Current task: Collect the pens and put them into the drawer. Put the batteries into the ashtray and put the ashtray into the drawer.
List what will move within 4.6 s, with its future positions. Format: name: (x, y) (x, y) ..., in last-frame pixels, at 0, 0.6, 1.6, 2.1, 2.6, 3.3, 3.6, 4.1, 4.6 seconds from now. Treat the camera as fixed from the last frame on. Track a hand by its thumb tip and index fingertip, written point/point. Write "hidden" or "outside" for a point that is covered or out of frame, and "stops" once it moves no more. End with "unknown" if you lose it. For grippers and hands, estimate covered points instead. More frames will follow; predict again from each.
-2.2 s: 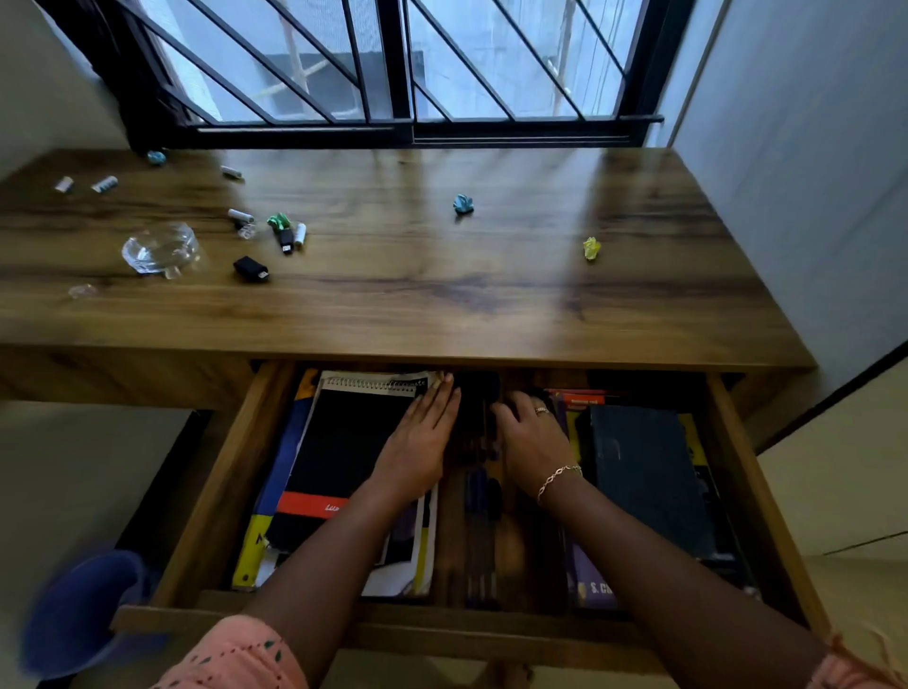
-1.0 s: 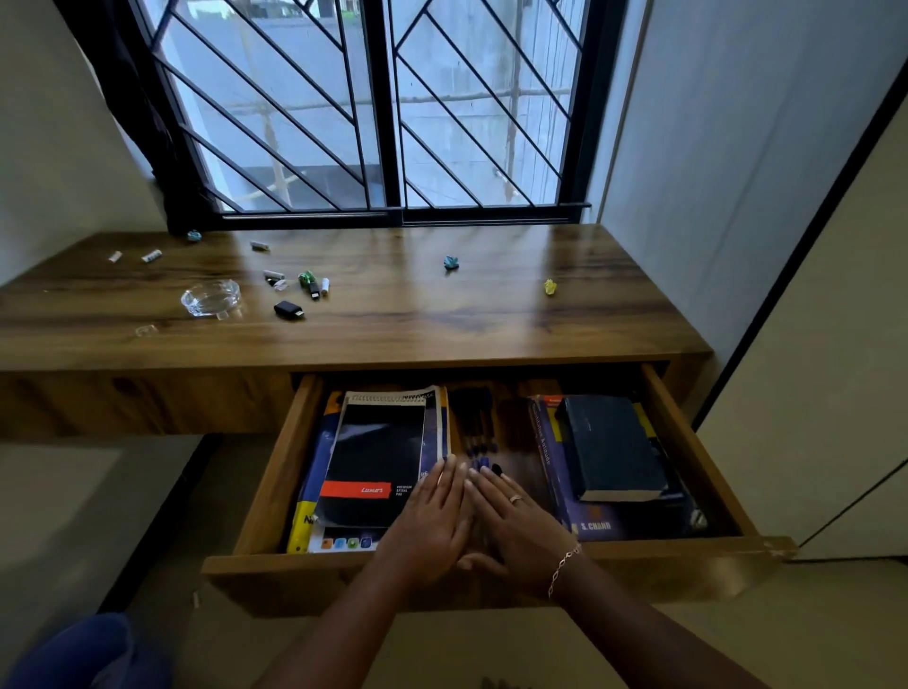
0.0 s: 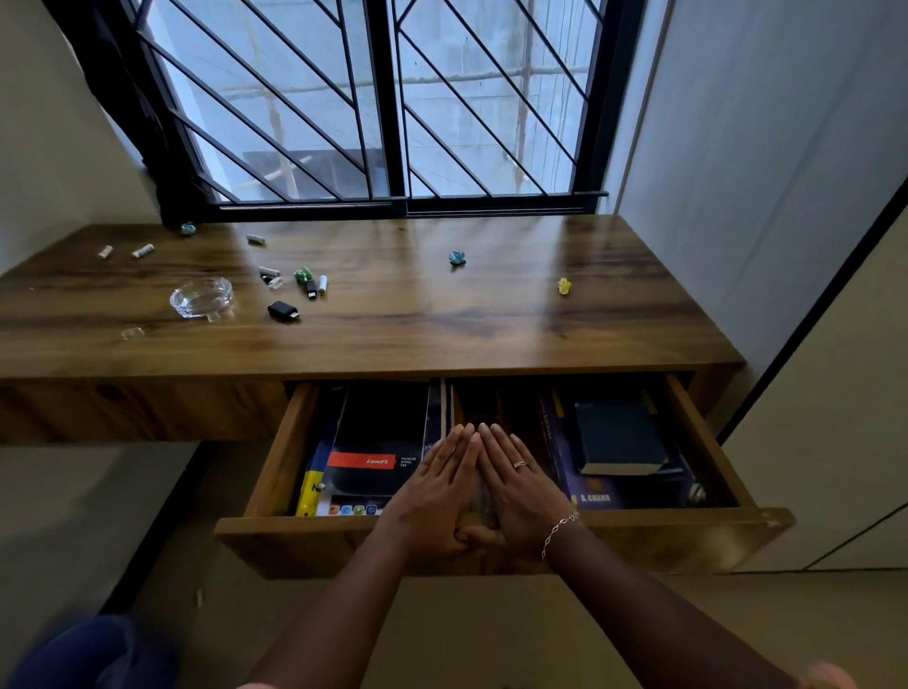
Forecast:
wooden drawer with books and pens: (499, 486) (495, 456) (498, 445) (506, 450) (506, 450) hidden hidden hidden hidden
white battery: (268, 271) (268, 271) (268, 271) (268, 271) (268, 271) (268, 271) (268, 271) (264, 270) (189, 272)
left hand: (490, 527)/(473, 434) (480, 437)/(456, 368) (457, 380)/(456, 360) (460, 358)/(440, 328) (365, 317)/(357, 293) (225, 297)/(218, 282) (207, 291)/(175, 271) (211, 294)/(182, 272) (158, 264)/(169, 270)
right hand: (454, 510)/(484, 434) (453, 419)/(480, 357) (463, 371)/(458, 363) (452, 342)/(443, 323) (372, 308)/(401, 301) (265, 292)/(280, 269) (257, 268)/(258, 259) (265, 265)/(267, 266) (192, 296)/(191, 300)

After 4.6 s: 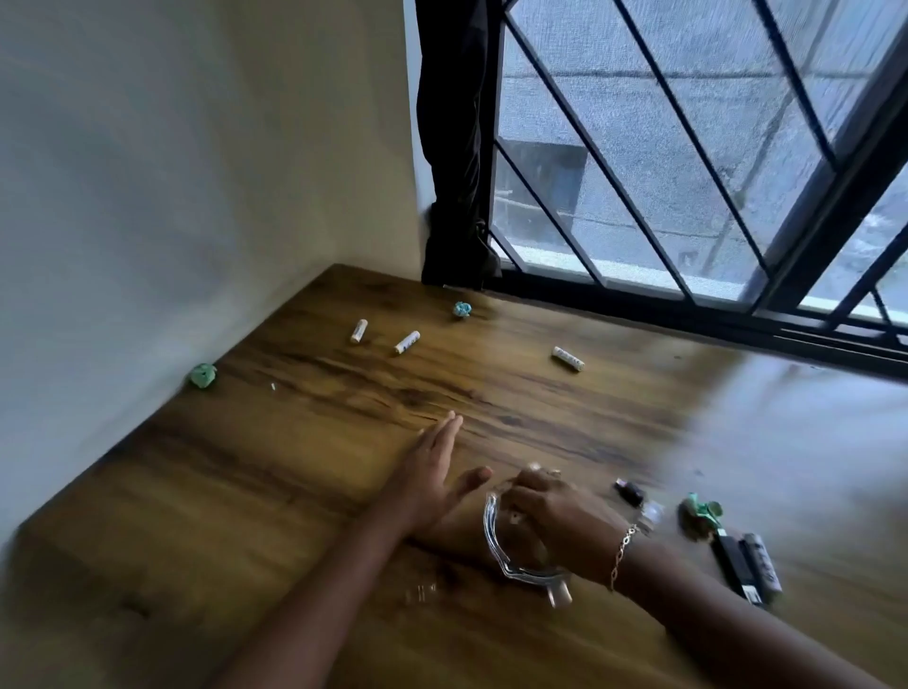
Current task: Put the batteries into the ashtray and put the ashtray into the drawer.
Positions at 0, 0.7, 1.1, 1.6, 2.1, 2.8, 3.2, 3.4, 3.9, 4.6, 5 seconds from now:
white battery: (528, 483) (536, 547) stops
white battery: (567, 358) (552, 363) (524, 405) (519, 517) (541, 537) (541, 537) (541, 537) (541, 537) (541, 537) (541, 537) hidden
white battery: (407, 341) (407, 341) (407, 341) (410, 342) (459, 400) (564, 527) (564, 527) (564, 527) hidden hidden hidden
white battery: (359, 330) (359, 330) (359, 330) (359, 330) (359, 330) (360, 329) (360, 329) (367, 330) (528, 511) (532, 513) hidden
white battery: (762, 563) (762, 563) (762, 563) (762, 563) (762, 563) (762, 563) (763, 563) (763, 528) (547, 477) (553, 501) hidden
left hand: (490, 471)/(458, 412) (483, 426)/(471, 380) (440, 375)/(428, 356) (407, 340)/(402, 333) (563, 496)/(568, 497) (405, 328)/(399, 319) (362, 332)/(339, 331) (370, 325)/(352, 335) (519, 486)/(541, 475) (525, 498)/(534, 485) (528, 491)/(526, 476)
right hand: (514, 517)/(502, 510) (556, 369)/(548, 360) (531, 418)/(509, 406) (519, 533)/(497, 513) (613, 461)/(601, 446) (768, 545)/(764, 530) (750, 563)/(748, 535) (731, 533)/(741, 513) (539, 475)/(528, 458) (572, 530)/(558, 517) (550, 510)/(545, 508)

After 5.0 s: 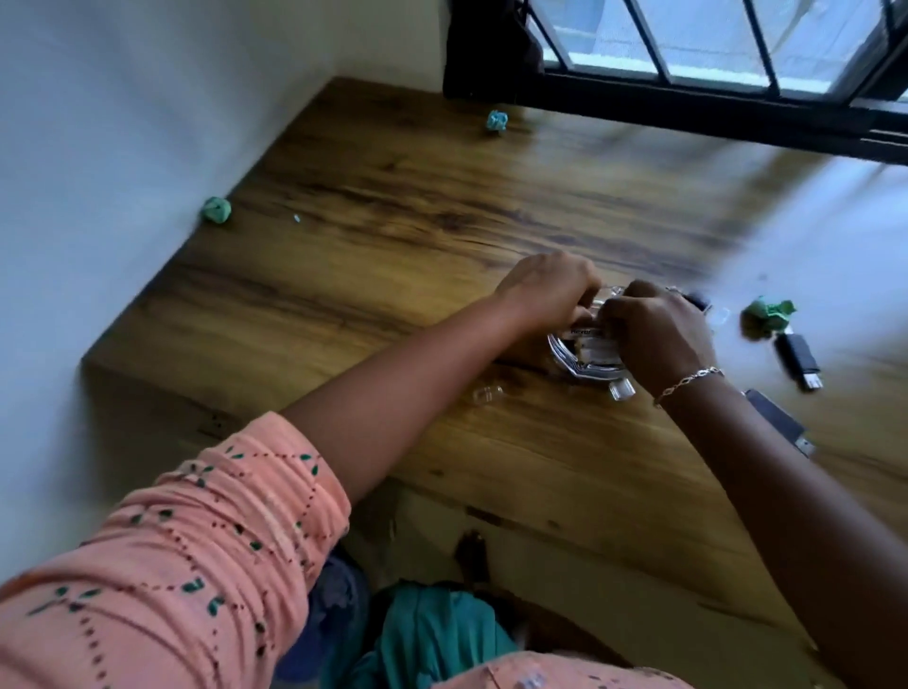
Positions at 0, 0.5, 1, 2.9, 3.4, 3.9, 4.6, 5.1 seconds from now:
white battery: hidden (386, 551) (386, 551) (378, 540) (265, 579) (137, 531) (620, 309) (600, 306)
left hand: (591, 302)/(587, 290) (561, 336)/(553, 308) (265, 511)/(284, 527) (367, 557)/(347, 548) (250, 596)/(257, 575) (27, 488)/(62, 448) (516, 342)/(512, 311) (520, 309)/(521, 288)
right hand: (612, 320)/(606, 320) (617, 356)/(603, 332) (367, 551)/(361, 535) (382, 533)/(389, 529) (269, 569)/(277, 569) (145, 526)/(179, 491) (614, 293)/(617, 293) (601, 299)/(589, 304)

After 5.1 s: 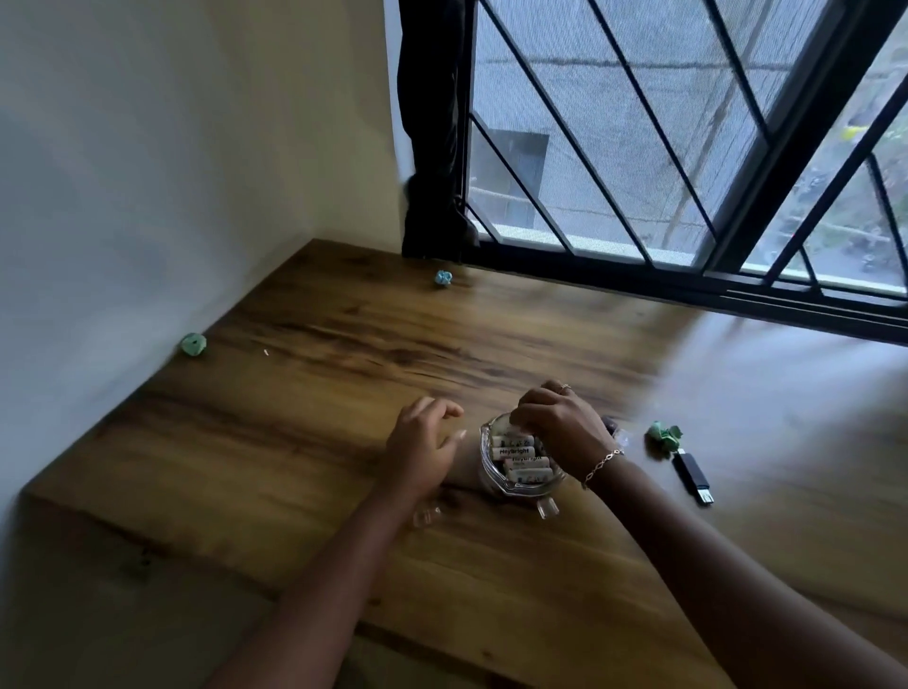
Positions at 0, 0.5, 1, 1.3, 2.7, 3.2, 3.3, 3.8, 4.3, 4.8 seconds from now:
second wooden drawer: (390, 646) (390, 646) (390, 646) (390, 646) (387, 658) outside outside (369, 685) stops
left hand: (457, 432)/(458, 414) (430, 429)/(437, 412) (338, 510)/(361, 482) (314, 607)/(335, 641) outside outside outside outside outside outside/(379, 586)
right hand: (525, 424)/(516, 428) (543, 439)/(532, 417) (477, 533)/(504, 493) (436, 639)/(424, 644) outside outside outside outside outside outside/(446, 658)

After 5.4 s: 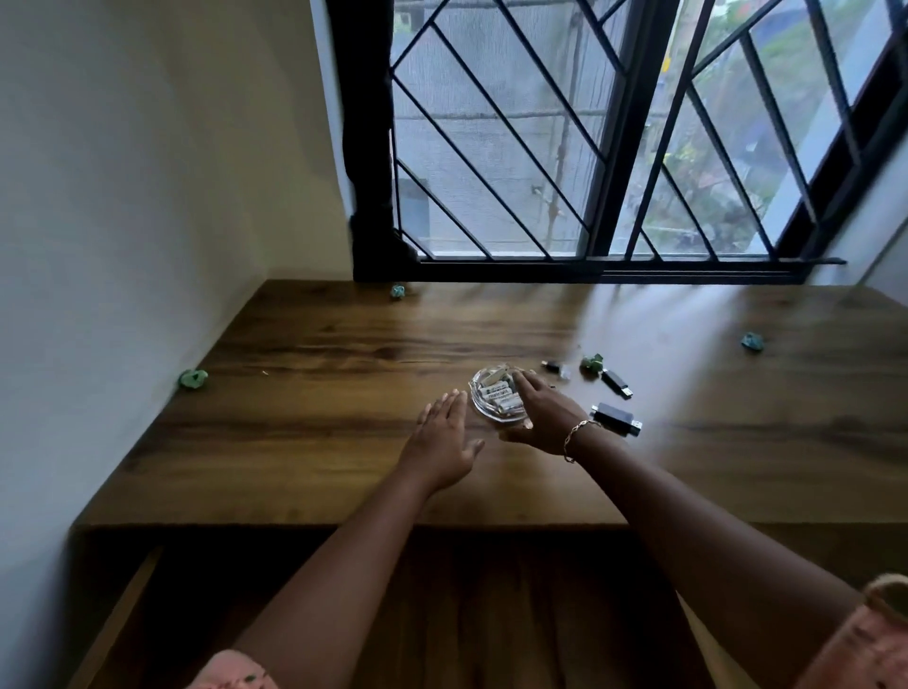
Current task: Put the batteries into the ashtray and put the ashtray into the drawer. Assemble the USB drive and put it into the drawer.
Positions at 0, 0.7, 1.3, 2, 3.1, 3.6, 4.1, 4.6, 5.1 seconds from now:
second wooden drawer: (418, 618) (418, 618) (418, 618) (418, 618) (418, 618) (445, 681) (449, 645) (441, 569) (413, 558)
clear glass ashtray: (501, 395) (499, 398) (562, 550) outside outside outside outside hidden hidden
left hand: (481, 437)/(461, 386) (474, 368)/(474, 380) (544, 523)/(557, 538) outside/(584, 660) (417, 636)/(432, 592) outside (361, 653)/(366, 606) (393, 586)/(379, 503) (382, 521)/(389, 493)
right hand: (493, 438)/(512, 367) (482, 424)/(499, 365) (559, 626)/(546, 470) outside/(584, 639) outside/(417, 629) outside outside/(384, 627) (390, 596)/(411, 506) (389, 530)/(398, 490)

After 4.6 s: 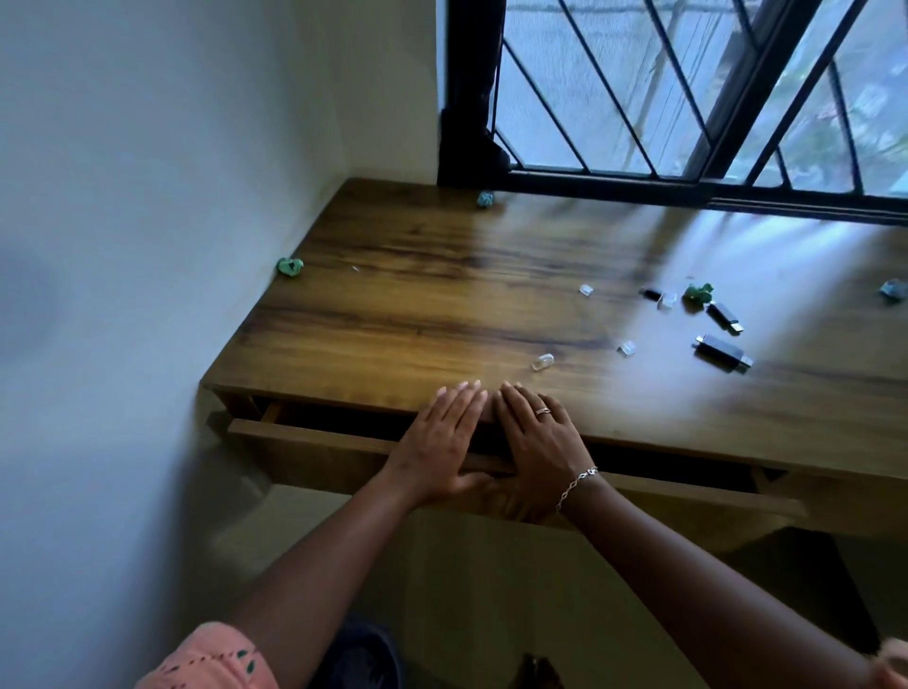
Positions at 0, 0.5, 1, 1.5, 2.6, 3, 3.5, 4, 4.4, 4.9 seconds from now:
second wooden drawer: (511, 469) (490, 453) (498, 455) (498, 455) hidden hidden hidden hidden hidden hidden
large black USB drive: (722, 352) (722, 352) (722, 352) (722, 352) (700, 316) (649, 288) (634, 290) (640, 290) (635, 290) (606, 290)
clear plastic USB cap: (542, 362) (542, 362) (542, 362) (542, 362) (541, 353) (593, 304) (595, 307) (602, 303) hidden hidden
left hand: (483, 471)/(473, 397) (479, 412)/(485, 388) (486, 419)/(485, 410) (572, 389)/(549, 356) (546, 356)/(547, 346) (593, 293)/(594, 290) (596, 298)/(598, 295) (608, 296)/(604, 294) (608, 301)/(597, 296) (588, 298)/(580, 293)
right hand: (481, 479)/(502, 405) (486, 421)/(494, 386) (503, 432)/(502, 406) (647, 419)/(647, 375) (681, 332)/(678, 307) (632, 301)/(622, 282) (622, 300)/(607, 289) (621, 306)/(647, 283) (628, 297)/(623, 269) (650, 322)/(654, 308)

